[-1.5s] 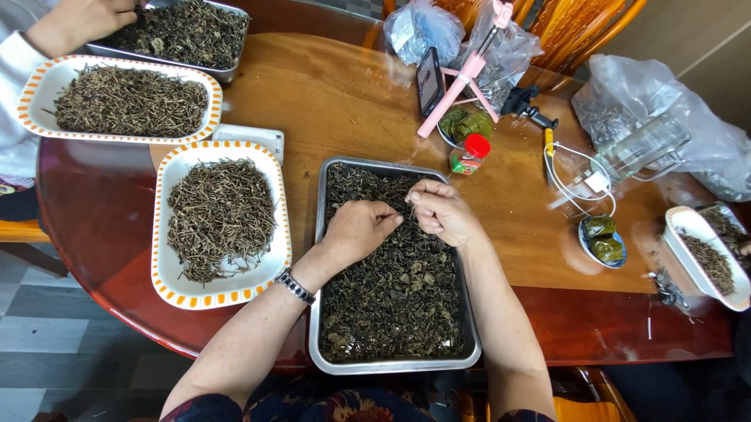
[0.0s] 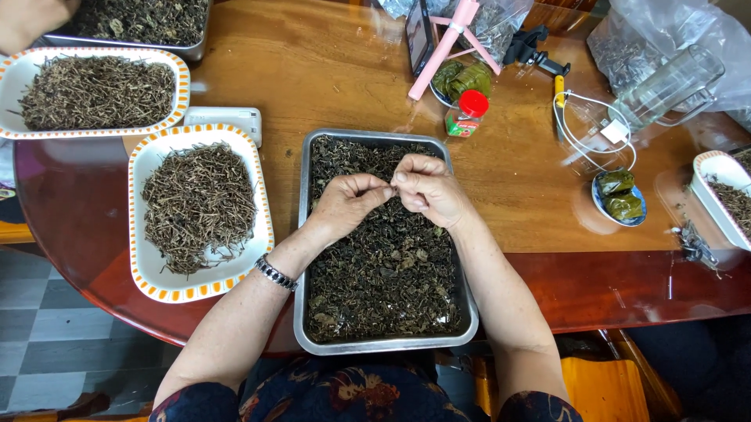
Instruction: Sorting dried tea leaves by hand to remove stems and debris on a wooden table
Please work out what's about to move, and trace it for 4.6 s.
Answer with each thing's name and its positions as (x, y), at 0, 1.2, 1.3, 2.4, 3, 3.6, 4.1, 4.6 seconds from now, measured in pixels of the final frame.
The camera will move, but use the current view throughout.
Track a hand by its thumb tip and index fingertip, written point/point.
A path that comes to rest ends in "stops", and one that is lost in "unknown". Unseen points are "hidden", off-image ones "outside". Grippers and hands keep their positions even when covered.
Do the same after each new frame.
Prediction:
left hand: (393, 190)/(396, 191) (371, 215)/(376, 197) (369, 212)/(371, 206) (360, 162)/(365, 160) (402, 194)/(401, 190) (394, 193)/(391, 184) (383, 172)/(382, 173) (352, 155)/(345, 159)
right hand: (396, 175)/(399, 180) (400, 173)/(396, 170) (399, 175)/(393, 172) (395, 187)/(390, 186) (395, 174)/(396, 176) (396, 177)/(395, 173) (394, 188)/(392, 186) (379, 198)/(365, 190)

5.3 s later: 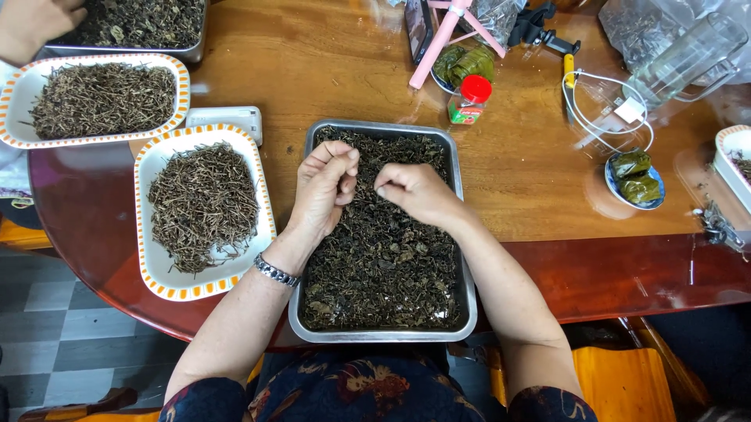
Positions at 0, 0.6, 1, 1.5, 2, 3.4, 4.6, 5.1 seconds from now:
left hand: (356, 152)/(351, 152) (353, 192)/(357, 191) (348, 195)/(352, 198) (363, 187)/(367, 185) (375, 171)/(377, 171) (352, 188)/(352, 194) (349, 197)/(349, 200) (354, 182)/(355, 187)
right hand: (383, 186)/(374, 185) (399, 155)/(405, 166) (398, 158)/(397, 170) (406, 154)/(404, 158) (381, 185)/(377, 187) (383, 207)/(377, 202) (382, 183)/(383, 184) (380, 184)/(381, 185)

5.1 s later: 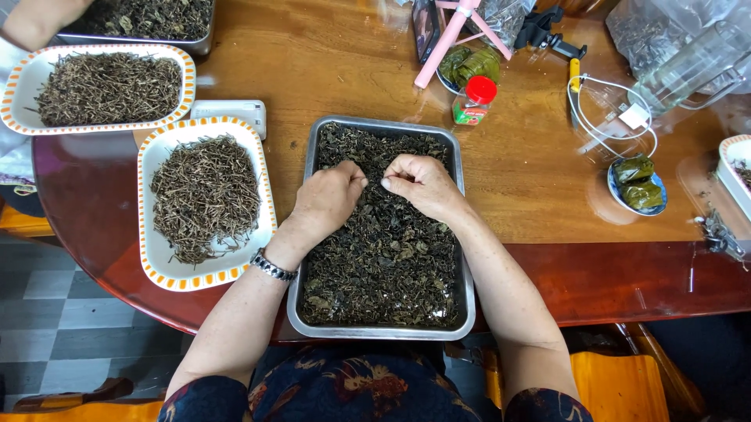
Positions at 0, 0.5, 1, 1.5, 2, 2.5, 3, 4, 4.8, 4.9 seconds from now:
left hand: (357, 179)/(357, 183) (372, 181)/(379, 181) (375, 181)/(380, 183) (385, 183)/(387, 183) (376, 186)/(382, 191) (370, 194)/(379, 203) (355, 173)/(360, 179) (346, 173)/(351, 168) (351, 151)/(366, 169) (351, 154)/(366, 170)
right hand: (383, 181)/(384, 182) (381, 175)/(379, 178) (380, 180)/(379, 173) (384, 174)/(384, 174) (382, 177)/(381, 178) (390, 174)/(383, 178) (441, 234)/(441, 233) (351, 286)/(339, 284) (378, 196)/(374, 187) (380, 194)/(374, 190)

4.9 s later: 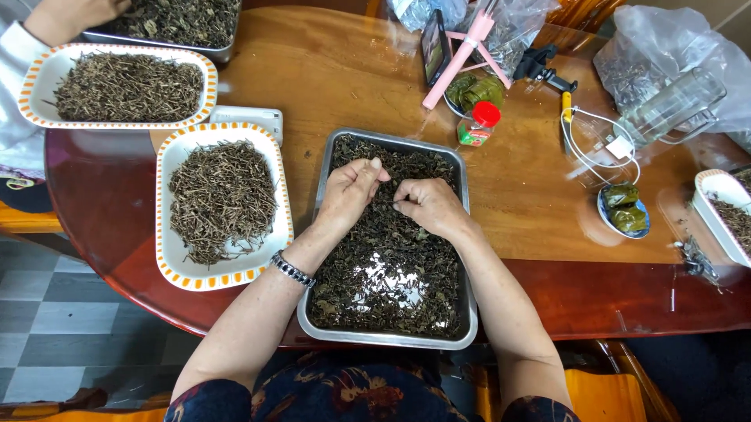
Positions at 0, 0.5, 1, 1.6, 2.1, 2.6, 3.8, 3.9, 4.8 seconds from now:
dried tea leaf with stem: hidden (409, 184) (410, 194) (408, 198) (410, 196) (401, 208) hidden hidden hidden
left hand: (375, 163)/(387, 179) (401, 185)/(403, 177) (413, 197)/(413, 187) (403, 199)/(408, 194) (409, 195)/(410, 194) (396, 213)/(399, 207) (374, 165)/(383, 169) (384, 171)/(388, 172) (374, 207)/(375, 207)
right hand: (397, 203)/(392, 199) (422, 186)/(418, 191) (408, 199)/(411, 205) (411, 201)/(410, 198) (412, 198)/(413, 199) (408, 205)/(406, 206) (407, 200)/(403, 197) (409, 195)/(406, 190) (441, 173)/(432, 171)

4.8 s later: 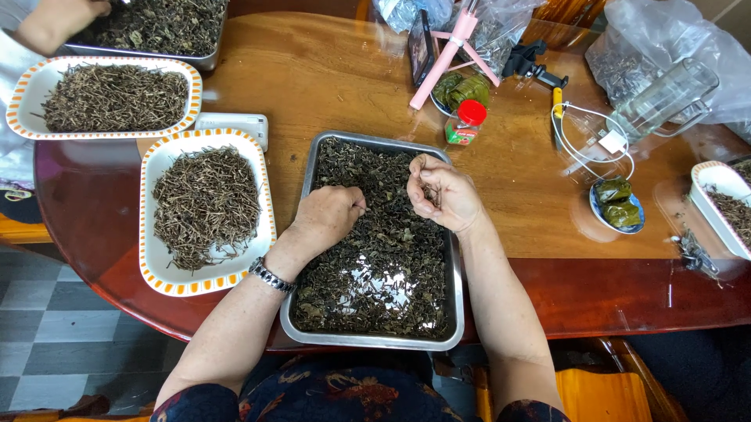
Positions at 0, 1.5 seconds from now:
left hand: (358, 209)/(360, 210) (357, 204)/(365, 187)
right hand: (421, 174)/(413, 172) (392, 197)/(390, 192)

